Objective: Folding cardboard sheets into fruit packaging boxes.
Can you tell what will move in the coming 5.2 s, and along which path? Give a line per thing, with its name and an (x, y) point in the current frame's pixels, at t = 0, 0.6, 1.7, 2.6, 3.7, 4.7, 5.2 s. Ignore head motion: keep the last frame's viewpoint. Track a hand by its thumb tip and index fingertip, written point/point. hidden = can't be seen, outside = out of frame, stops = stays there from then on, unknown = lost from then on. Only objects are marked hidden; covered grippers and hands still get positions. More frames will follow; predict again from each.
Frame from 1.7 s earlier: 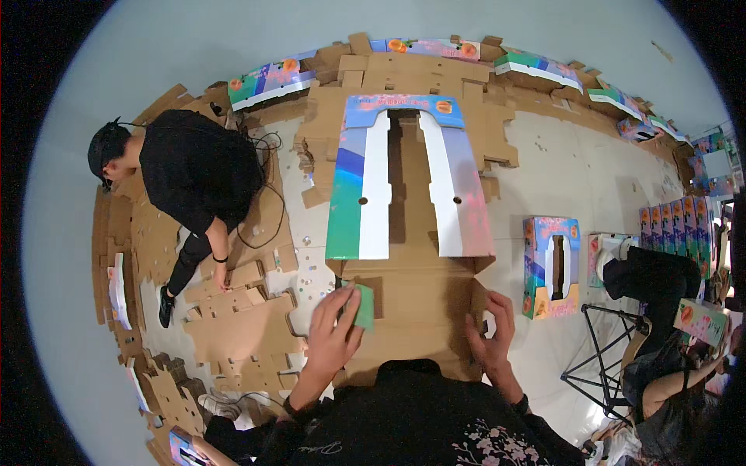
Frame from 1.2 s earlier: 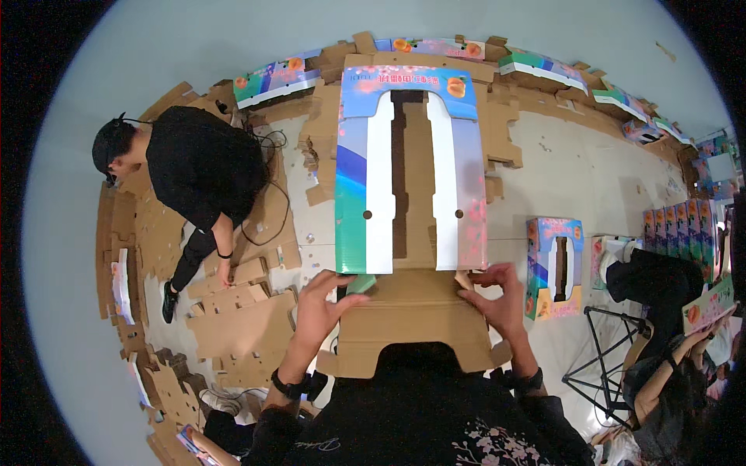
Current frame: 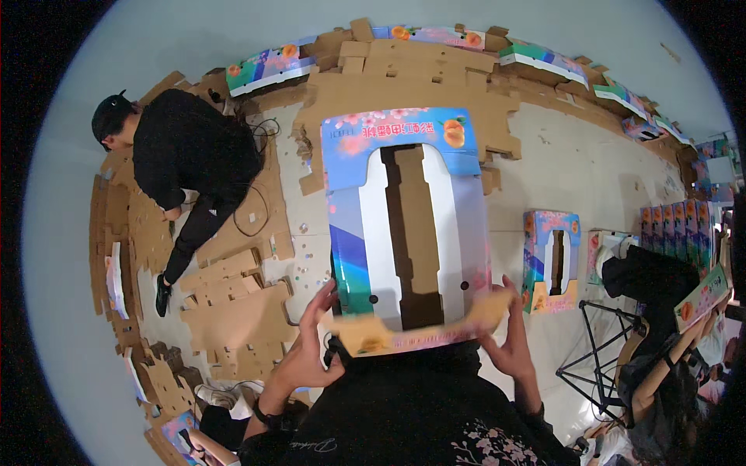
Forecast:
colorful peach packaging box: (408, 233) (406, 230) (444, 209) (568, 264) stops
die-cut cardboard peach box sheet: (408, 99) (408, 99) (408, 99) (408, 99) (376, 101) (359, 173) (373, 204)
left hand: (345, 357)/(322, 289) (345, 305)/(334, 272) (438, 348)/(442, 301) (381, 265)/(388, 257) (381, 261)/(386, 255) (385, 241)/(384, 216) (354, 343)/(347, 326)
right hand: (479, 330)/(509, 277) (495, 293)/(495, 271) (451, 304)/(488, 243) (483, 197)/(504, 191) (478, 173)/(485, 160) (353, 333)/(343, 315) (481, 328)/(483, 298)

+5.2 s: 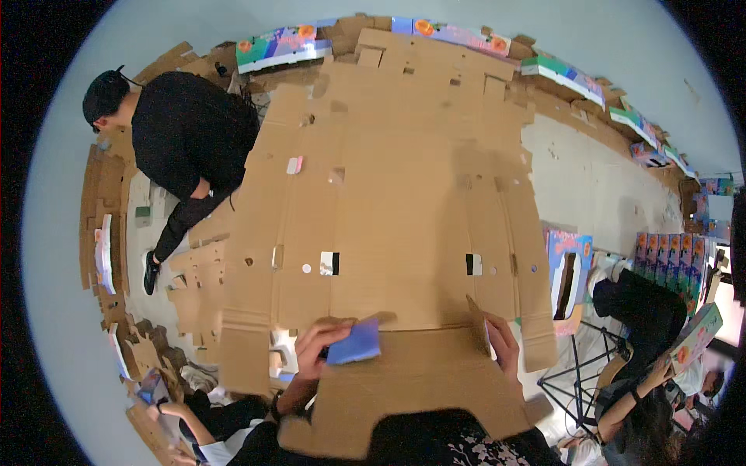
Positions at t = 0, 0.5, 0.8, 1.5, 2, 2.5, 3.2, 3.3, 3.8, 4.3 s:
die-cut cardboard peach box sheet: (396, 221) (403, 227) (405, 230) (385, 232) (385, 234) (393, 232) (409, 238) stops
left hand: (354, 349)/(348, 332) (354, 332)/(342, 306) (359, 336)/(361, 315) (284, 318)/(281, 297) (284, 350)/(268, 301) (328, 356)/(296, 302) (327, 352)/(364, 314) (330, 355)/(364, 315) (360, 329)/(311, 286) (335, 305)/(336, 274)
right hand: (479, 343)/(485, 314) (520, 322)/(530, 302) (533, 334)/(536, 306) (470, 338)/(462, 291) (463, 338)/(451, 292) (461, 341)/(452, 294) (473, 354)/(451, 327) (474, 352)/(451, 327) (475, 289)/(478, 267) (488, 284)/(483, 267)

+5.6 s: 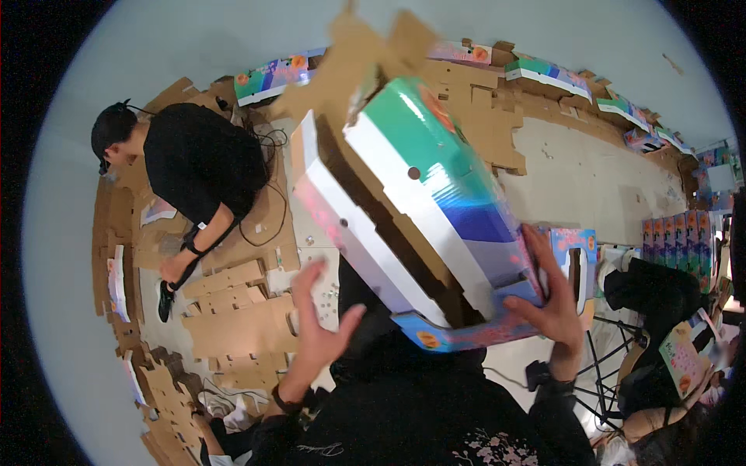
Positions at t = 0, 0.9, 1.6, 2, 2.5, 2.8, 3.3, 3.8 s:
die-cut cardboard peach box sheet: (420, 221) (410, 256) (413, 133) (414, 198) (415, 195) (416, 199) (418, 186) (418, 181)
left hand: (361, 308)/(316, 259) (323, 293)/(312, 248) (302, 173)/(322, 153) (349, 236)/(357, 224) (333, 304)/(303, 290) (341, 308)/(325, 286) (372, 309)/(358, 286) (379, 279)/(347, 244)
right hand: (508, 298)/(526, 232) (524, 323)/(516, 264) (432, 281)/(464, 197) (466, 255)/(461, 219) (477, 297)/(500, 280) (480, 309)/(509, 286) (459, 310)/(465, 289) (461, 274)/(487, 245)

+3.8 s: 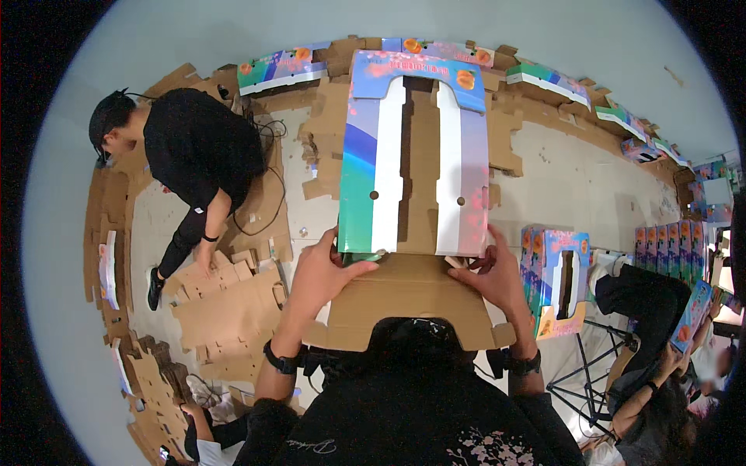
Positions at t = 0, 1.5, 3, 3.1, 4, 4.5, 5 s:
die-cut cardboard peach box sheet: (416, 175) (412, 224) (572, 262) stops
die-cut cardboard peach box sheet: (408, 132) (408, 132) (408, 132) (408, 132) (423, 113) (391, 188) (394, 220)
left hand: (374, 267)/(343, 232) (340, 294)/(332, 261) (376, 287)/(382, 284) (376, 287)/(381, 283) (413, 261)/(416, 232) (408, 248)/(412, 233) (369, 354)/(368, 336)
right hand: (456, 266)/(482, 239) (482, 297)/(484, 270) (498, 235)/(516, 224) (491, 226)/(509, 219) (484, 215)/(469, 212) (403, 318)/(395, 309) (470, 333)/(476, 310)

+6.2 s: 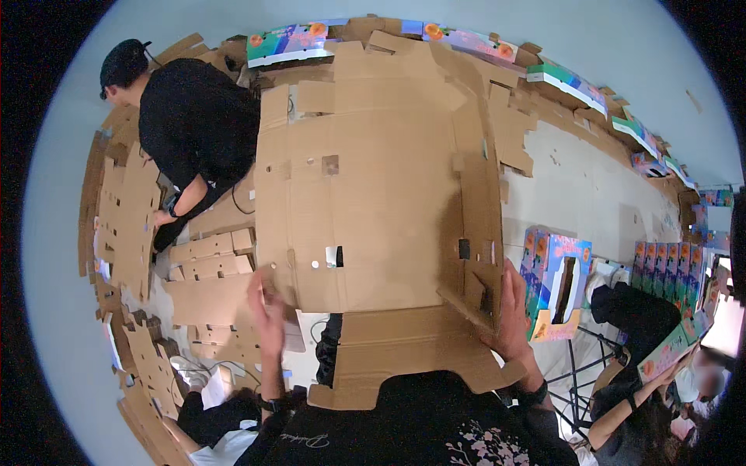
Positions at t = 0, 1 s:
die-cut cardboard peach box sheet: (390, 216) (427, 229)
left hand: (283, 299)/(264, 277) (348, 338)/(387, 310)
right hand: (471, 312)/(502, 267) (484, 344)/(459, 307)

